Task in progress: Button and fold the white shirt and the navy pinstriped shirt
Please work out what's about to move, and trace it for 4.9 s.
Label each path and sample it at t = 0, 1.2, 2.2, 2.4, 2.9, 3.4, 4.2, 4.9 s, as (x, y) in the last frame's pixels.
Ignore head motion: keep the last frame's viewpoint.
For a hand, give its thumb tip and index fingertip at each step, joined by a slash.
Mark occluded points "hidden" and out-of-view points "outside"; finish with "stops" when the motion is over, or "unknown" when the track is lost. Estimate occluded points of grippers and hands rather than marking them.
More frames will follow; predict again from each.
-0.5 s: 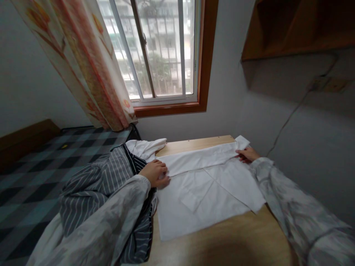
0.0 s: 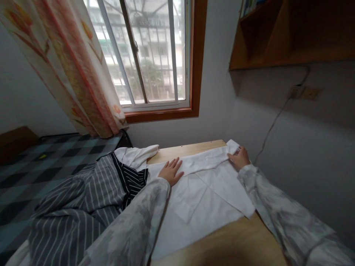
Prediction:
white shirt: (199, 192) (198, 190) (196, 193) (195, 194) (194, 192) (196, 190) (197, 180) (200, 177)
left hand: (182, 173)/(183, 162) (166, 162)/(165, 166) (176, 173)/(178, 163) (177, 179)/(179, 167) (170, 177)/(167, 165) (157, 163)/(157, 163) (164, 209)/(170, 190) (158, 210)/(160, 210)
right hand: (228, 154)/(234, 146) (233, 145)/(233, 147) (196, 166)/(192, 155) (193, 170)/(189, 160) (220, 154)/(221, 148) unknown

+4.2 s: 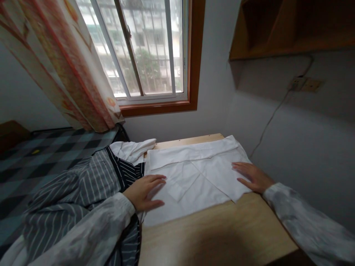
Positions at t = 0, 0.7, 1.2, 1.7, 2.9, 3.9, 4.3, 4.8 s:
white shirt: (194, 174) (197, 171) (198, 167) (196, 166) (198, 165) (200, 165) (197, 166) (203, 166)
left hand: (161, 202)/(167, 183) (155, 203)/(157, 203) (155, 176)/(153, 178) (152, 173)/(148, 178) (185, 184)/(182, 170) (186, 188)/(184, 172) (173, 180)/(172, 168) (154, 170)/(144, 169)
right hand: (239, 178)/(232, 167) (247, 182)/(241, 180) (237, 168)/(236, 166) (233, 163)/(237, 168) (221, 172)/(216, 159) unknown

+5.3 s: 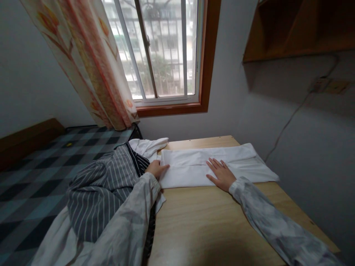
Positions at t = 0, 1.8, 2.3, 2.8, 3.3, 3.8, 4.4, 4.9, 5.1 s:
left hand: (169, 165)/(165, 168) (174, 150)/(170, 150) (192, 159)/(188, 157) (181, 182)/(184, 163) (178, 189)/(190, 175) (182, 189)/(187, 186) (177, 186)/(183, 181) stops
right hand: (208, 175)/(206, 162) (194, 169)/(193, 158) (194, 167)/(193, 156) (194, 167)/(191, 156) (202, 158)/(196, 159) (199, 160)/(197, 160) (202, 161)/(201, 154) (186, 146)/(191, 150) (186, 151)/(189, 150)

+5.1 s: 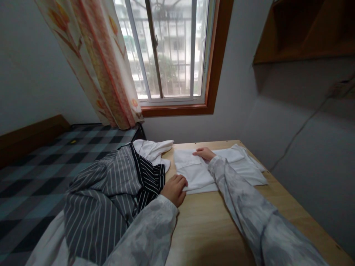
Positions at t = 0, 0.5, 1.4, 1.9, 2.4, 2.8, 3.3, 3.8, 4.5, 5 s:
left hand: (181, 193)/(186, 188) (183, 197)/(187, 192) (190, 165)/(185, 157) (190, 163)/(183, 154) (191, 163)/(183, 154) (191, 168)/(180, 158) (185, 174)/(177, 166) (186, 175)/(180, 168) (187, 174)/(183, 166) (183, 171)/(182, 166)
right hand: (191, 154)/(195, 154) (197, 154)/(200, 152) (199, 155)/(199, 151) (199, 155)/(198, 149) (194, 173)/(193, 160) (206, 174)/(205, 161) (219, 180)/(218, 166) (211, 179)/(218, 181) (220, 182)/(224, 181) (212, 170)/(211, 162)

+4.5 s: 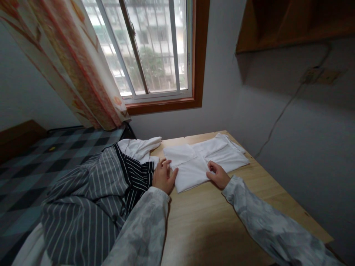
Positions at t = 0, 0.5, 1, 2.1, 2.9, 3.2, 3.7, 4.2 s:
left hand: (176, 169)/(172, 162) (173, 167)/(171, 162) (173, 169)/(172, 162) (174, 148)/(176, 151) (177, 151)/(171, 159) (177, 151)/(173, 157) (184, 161)/(172, 149) (196, 185)/(186, 157)
right hand: (208, 173)/(211, 172) (200, 162)/(200, 155) (187, 152)/(186, 153) (195, 150)/(194, 148) (196, 152)/(196, 150) (195, 153)/(199, 150) (198, 154)/(200, 150) (198, 162)/(198, 149)

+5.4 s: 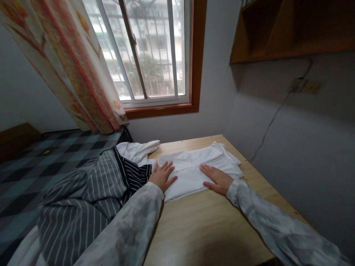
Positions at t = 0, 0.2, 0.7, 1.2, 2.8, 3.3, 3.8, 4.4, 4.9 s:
white shirt: (199, 168) (195, 169) (194, 169) (186, 168) (200, 166) (201, 164) (201, 165) (201, 163) (194, 166)
left hand: (176, 177)/(176, 170) (168, 174)/(162, 163) (168, 171)/(163, 171) (162, 159)/(156, 156) (187, 187)/(192, 169) (185, 185)/(194, 173) (187, 186)/(196, 175) (183, 184)/(190, 179) (165, 170)/(166, 166)
right hand: (205, 184)/(200, 169) (215, 174)/(212, 161) (215, 170)/(214, 158) (214, 169)/(212, 161) unknown

